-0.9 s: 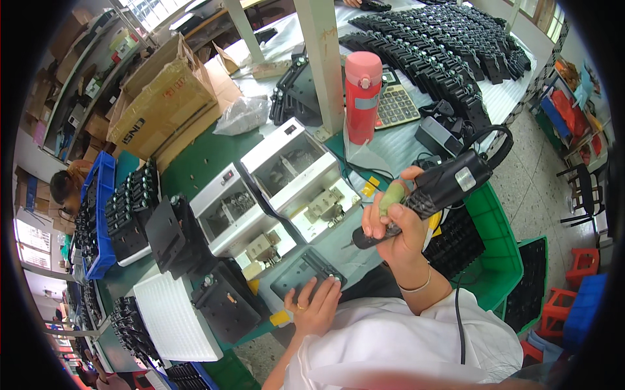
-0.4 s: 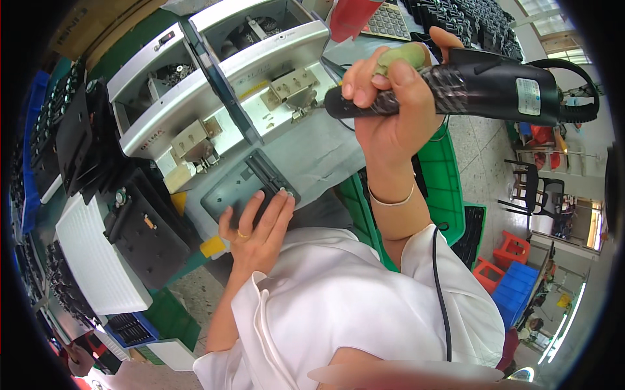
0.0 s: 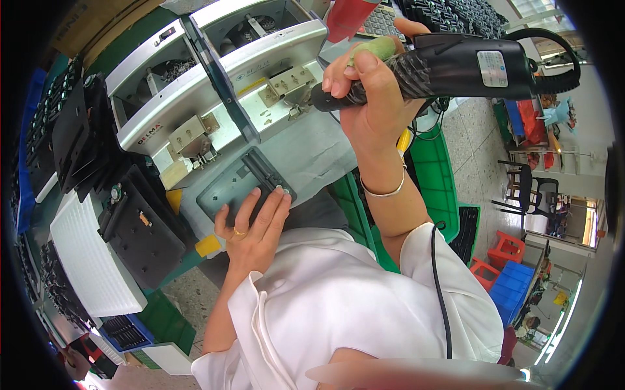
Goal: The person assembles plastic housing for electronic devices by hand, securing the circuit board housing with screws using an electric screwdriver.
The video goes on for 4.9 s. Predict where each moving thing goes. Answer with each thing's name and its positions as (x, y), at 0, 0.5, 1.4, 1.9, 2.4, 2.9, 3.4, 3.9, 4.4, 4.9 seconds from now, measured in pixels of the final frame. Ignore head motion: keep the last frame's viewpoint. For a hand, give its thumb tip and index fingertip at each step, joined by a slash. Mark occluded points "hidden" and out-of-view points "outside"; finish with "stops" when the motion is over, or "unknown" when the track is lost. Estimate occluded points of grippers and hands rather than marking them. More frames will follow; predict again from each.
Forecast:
black electric screwdriver: (430, 71) (424, 66) (369, 156) (321, 172) (314, 171) (387, 173) (407, 96) (406, 91) (423, 86) (420, 87)
left hand: (282, 215)/(286, 200) (283, 214)/(286, 200) (265, 226)/(252, 212) (265, 227)/(264, 216) (267, 224)/(261, 212) (262, 221)/(259, 216) (257, 225)/(254, 217) stops
right hand: (361, 56)/(393, 18) (351, 55)/(382, 14) (318, 165)/(322, 103) (259, 203)/(257, 153) (250, 204)/(257, 168) (319, 180)/(348, 124) (351, 88)/(379, 54) (352, 84)/(381, 53) (376, 72)/(397, 44) (376, 71)/(398, 43)

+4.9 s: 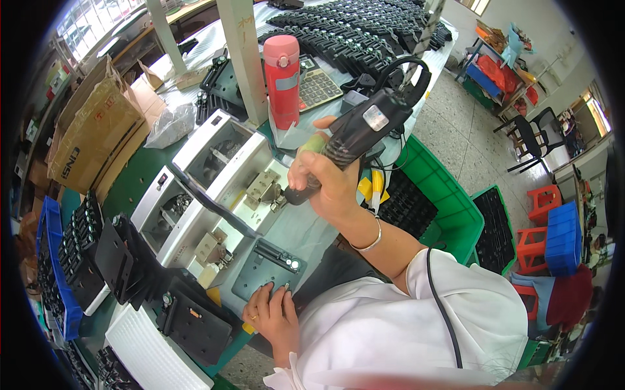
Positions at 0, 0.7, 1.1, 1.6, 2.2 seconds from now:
black electric screwdriver: (347, 144) (338, 141) (322, 148) (309, 152) (300, 251)
right hand: (307, 155)/(316, 119) (290, 155)/(299, 108) (272, 168)/(278, 134) (268, 161)/(266, 113) (273, 276)/(258, 238)

